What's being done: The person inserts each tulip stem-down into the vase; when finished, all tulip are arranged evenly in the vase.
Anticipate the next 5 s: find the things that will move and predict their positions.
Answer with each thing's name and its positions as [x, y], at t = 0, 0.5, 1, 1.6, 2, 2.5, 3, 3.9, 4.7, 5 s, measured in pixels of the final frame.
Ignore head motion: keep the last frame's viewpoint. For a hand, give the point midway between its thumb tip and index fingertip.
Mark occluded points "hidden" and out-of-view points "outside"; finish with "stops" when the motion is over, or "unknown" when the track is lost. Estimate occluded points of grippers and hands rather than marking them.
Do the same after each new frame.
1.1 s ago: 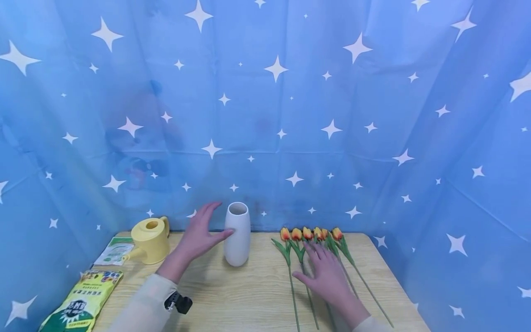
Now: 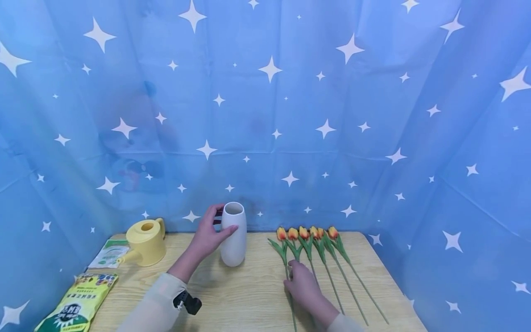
yellow-orange tulip: [283, 252] [282, 252] [272, 249] [288, 234] [299, 226] [309, 202] [319, 183] [281, 165] [244, 179] [238, 181]
right hand: [293, 273] [296, 276] [290, 277] [291, 266] [293, 248] [299, 215] [304, 193] [272, 179] [246, 196] [244, 198]

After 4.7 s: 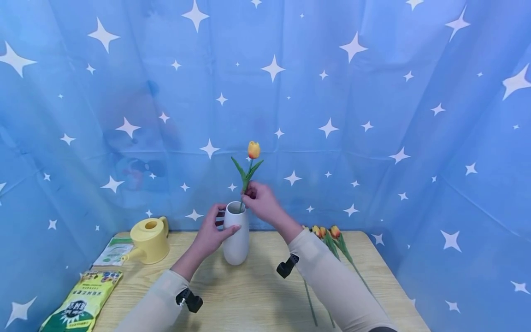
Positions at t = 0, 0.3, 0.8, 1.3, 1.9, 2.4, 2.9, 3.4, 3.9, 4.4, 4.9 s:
yellow-orange tulip: [246, 178] [241, 180] [236, 184] [237, 198] stops
right hand: [248, 196] [246, 197] [244, 201] [245, 204] [260, 212] [292, 239] [307, 262] [307, 266] [308, 268] stops

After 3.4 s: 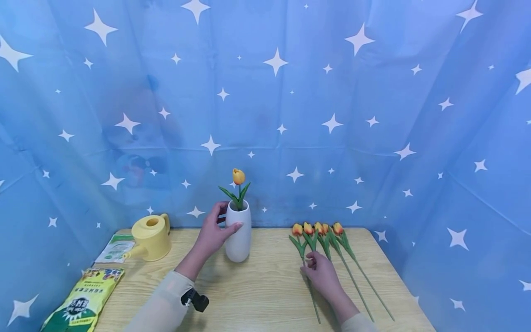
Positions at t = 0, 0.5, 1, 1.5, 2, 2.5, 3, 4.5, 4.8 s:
yellow-orange tulip: [301, 247] [302, 248] [302, 248] [301, 250] [297, 247] [294, 238] [305, 230] [333, 205] [333, 192]
right hand: [310, 263] [311, 266] [313, 268] [312, 270] [308, 266] [301, 254] [301, 249] [315, 209] [312, 197]

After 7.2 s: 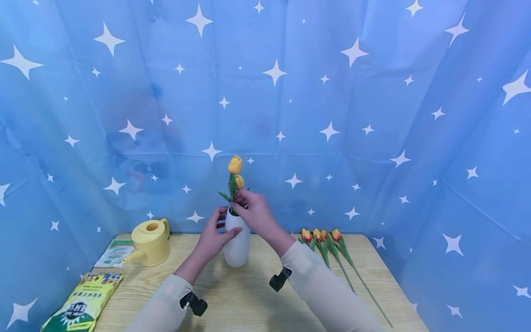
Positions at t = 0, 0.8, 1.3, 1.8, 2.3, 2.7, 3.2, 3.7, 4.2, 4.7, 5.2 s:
yellow-orange tulip: [233, 184] [226, 190] [230, 198] [233, 200] stops
right hand: [237, 203] [236, 204] [239, 204] [244, 207] [263, 217] [292, 235] [316, 253] [320, 264] [320, 267] [321, 270] [315, 269]

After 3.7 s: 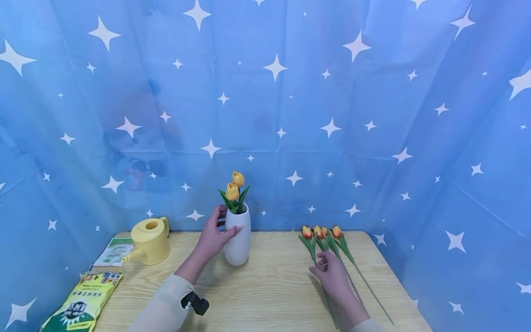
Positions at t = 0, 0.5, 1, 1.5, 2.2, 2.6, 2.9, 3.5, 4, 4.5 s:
yellow-orange tulip: [311, 247] [311, 247] [311, 247] [303, 246] [322, 241] [328, 240] [331, 234] [340, 206] [340, 188] [334, 173]
right hand: [321, 262] [321, 265] [322, 267] [316, 267] [314, 259] [312, 251] [315, 243] [321, 216] [319, 198] [312, 184]

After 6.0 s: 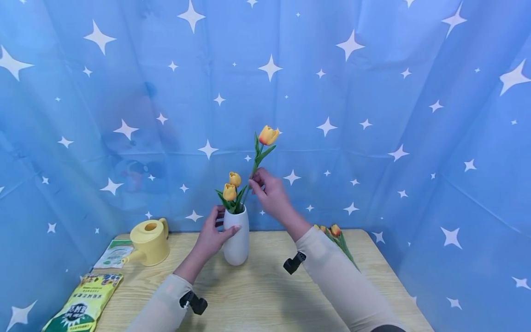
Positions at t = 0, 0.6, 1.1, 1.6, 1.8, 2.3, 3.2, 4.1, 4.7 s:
yellow-orange tulip: [258, 160] [248, 180] [247, 189] [244, 192] [245, 195] stops
yellow-orange tulip: [317, 228] [317, 228] [317, 228] [317, 228] [317, 228] [317, 228] [317, 228] [317, 228] [316, 242]
right hand: [256, 182] [248, 199] [247, 200] [245, 201] [245, 201] [249, 205] [321, 241] [334, 261] [334, 262]

